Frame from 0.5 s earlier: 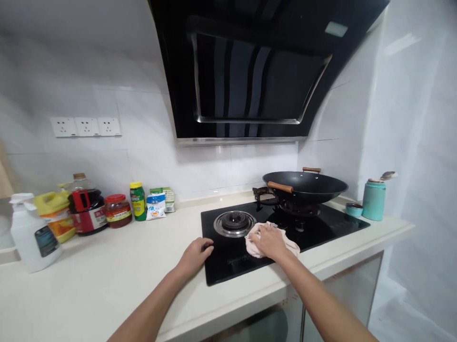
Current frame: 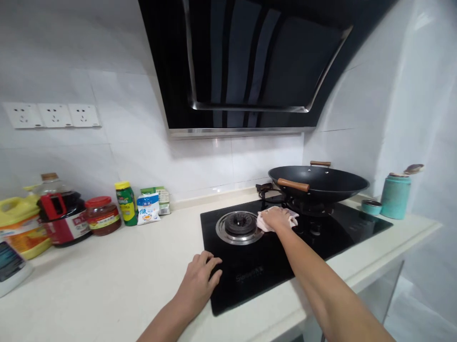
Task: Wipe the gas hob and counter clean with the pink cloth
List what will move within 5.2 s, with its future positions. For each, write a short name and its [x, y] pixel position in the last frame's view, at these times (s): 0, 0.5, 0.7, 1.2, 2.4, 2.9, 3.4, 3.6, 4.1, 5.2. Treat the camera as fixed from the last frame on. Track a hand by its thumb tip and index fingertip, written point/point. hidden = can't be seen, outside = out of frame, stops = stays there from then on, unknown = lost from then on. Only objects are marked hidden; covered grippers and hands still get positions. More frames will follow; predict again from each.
pink cloth: [277, 219] [275, 222] [274, 223] [329, 262] hidden [298, 217] [288, 220] [295, 222] [307, 264] [237, 205]

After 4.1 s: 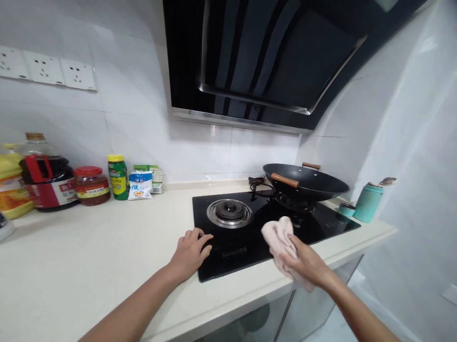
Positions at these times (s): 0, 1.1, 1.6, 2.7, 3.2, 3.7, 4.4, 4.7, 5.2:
pink cloth: [285, 249] [228, 194] [199, 212] [251, 208] hidden hidden [243, 229] [236, 244] [238, 260]
left hand: [207, 245]/[212, 238] [209, 250]/[213, 243] [196, 231]/[199, 221] [205, 241]/[205, 238] [208, 245]/[208, 238] [206, 243]/[206, 232] [196, 229]/[198, 224] [207, 233]/[209, 224] [223, 258]/[227, 239]
right hand: [282, 250]/[282, 238] [217, 194]/[223, 191] [189, 222]/[188, 212] [250, 210]/[250, 206] unknown

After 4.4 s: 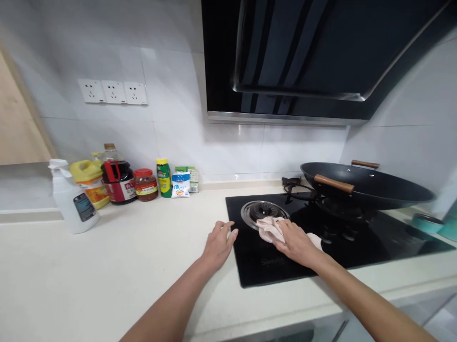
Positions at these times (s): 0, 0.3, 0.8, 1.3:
pink cloth: [282, 234] [277, 251] [283, 270] [297, 246]
left hand: [235, 230]/[235, 224] [247, 236]/[247, 226] [266, 265]/[268, 245] [289, 244]/[284, 236]
right hand: [276, 240]/[274, 228] [265, 257]/[262, 238] [324, 278]/[314, 268] [372, 257]/[367, 266]

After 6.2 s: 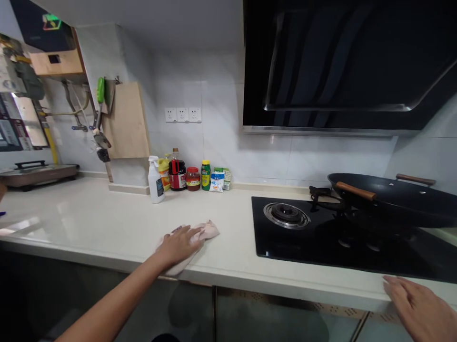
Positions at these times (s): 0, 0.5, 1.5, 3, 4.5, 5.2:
pink cloth: [187, 245] [219, 222] [240, 198] [283, 259] [274, 215] [270, 198]
left hand: [202, 240]/[202, 229] [232, 219]/[229, 213] [250, 196]/[245, 196] [316, 276]/[305, 256] [280, 206]/[278, 207] [278, 196]/[277, 193]
right hand: [393, 282]/[388, 281] [320, 260]/[320, 251] [314, 259]/[311, 248] [315, 254]/[308, 246] [313, 261]/[309, 247] [310, 257]/[308, 246]

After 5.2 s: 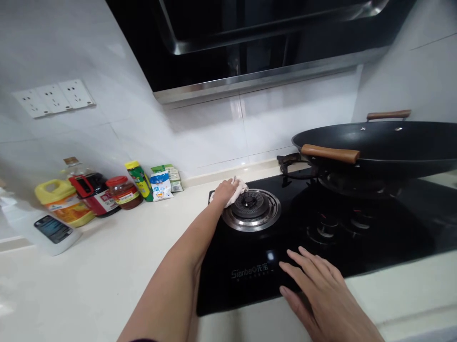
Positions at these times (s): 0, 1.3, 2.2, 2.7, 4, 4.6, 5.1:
pink cloth: [230, 191] [193, 298] [209, 203] [208, 242] [206, 224] [204, 215] [188, 323]
left hand: [238, 186]/[238, 182] [200, 289]/[200, 269] [212, 197]/[208, 195] [210, 238]/[210, 228] [207, 217]/[205, 211] [206, 211]/[203, 207] [191, 328]/[195, 294]
right hand: [282, 292]/[278, 266] [289, 292]/[284, 267] [288, 300]/[281, 269] [287, 294]/[284, 269] [225, 329]/[226, 291] [226, 326]/[223, 292] [235, 310]/[235, 282]

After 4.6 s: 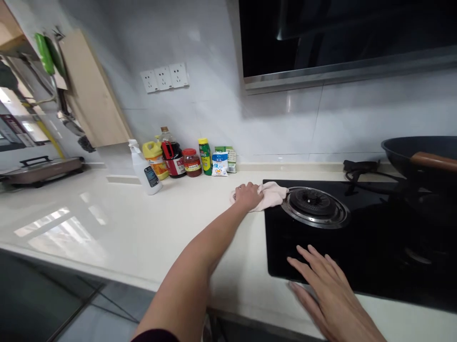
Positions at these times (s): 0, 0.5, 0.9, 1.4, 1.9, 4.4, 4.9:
pink cloth: [259, 196] [259, 271] [242, 297] [220, 285] [229, 216] hidden [300, 239]
left hand: [263, 192]/[258, 189] [264, 274]/[264, 253] [246, 292]/[246, 255] [214, 210]/[221, 215] [241, 235]/[243, 221] [237, 253]/[242, 245] [239, 255]/[239, 248]
right hand: [291, 287]/[287, 261] [295, 280]/[292, 259] [295, 267]/[293, 246] [192, 288]/[195, 256] [215, 217]/[215, 204] unknown

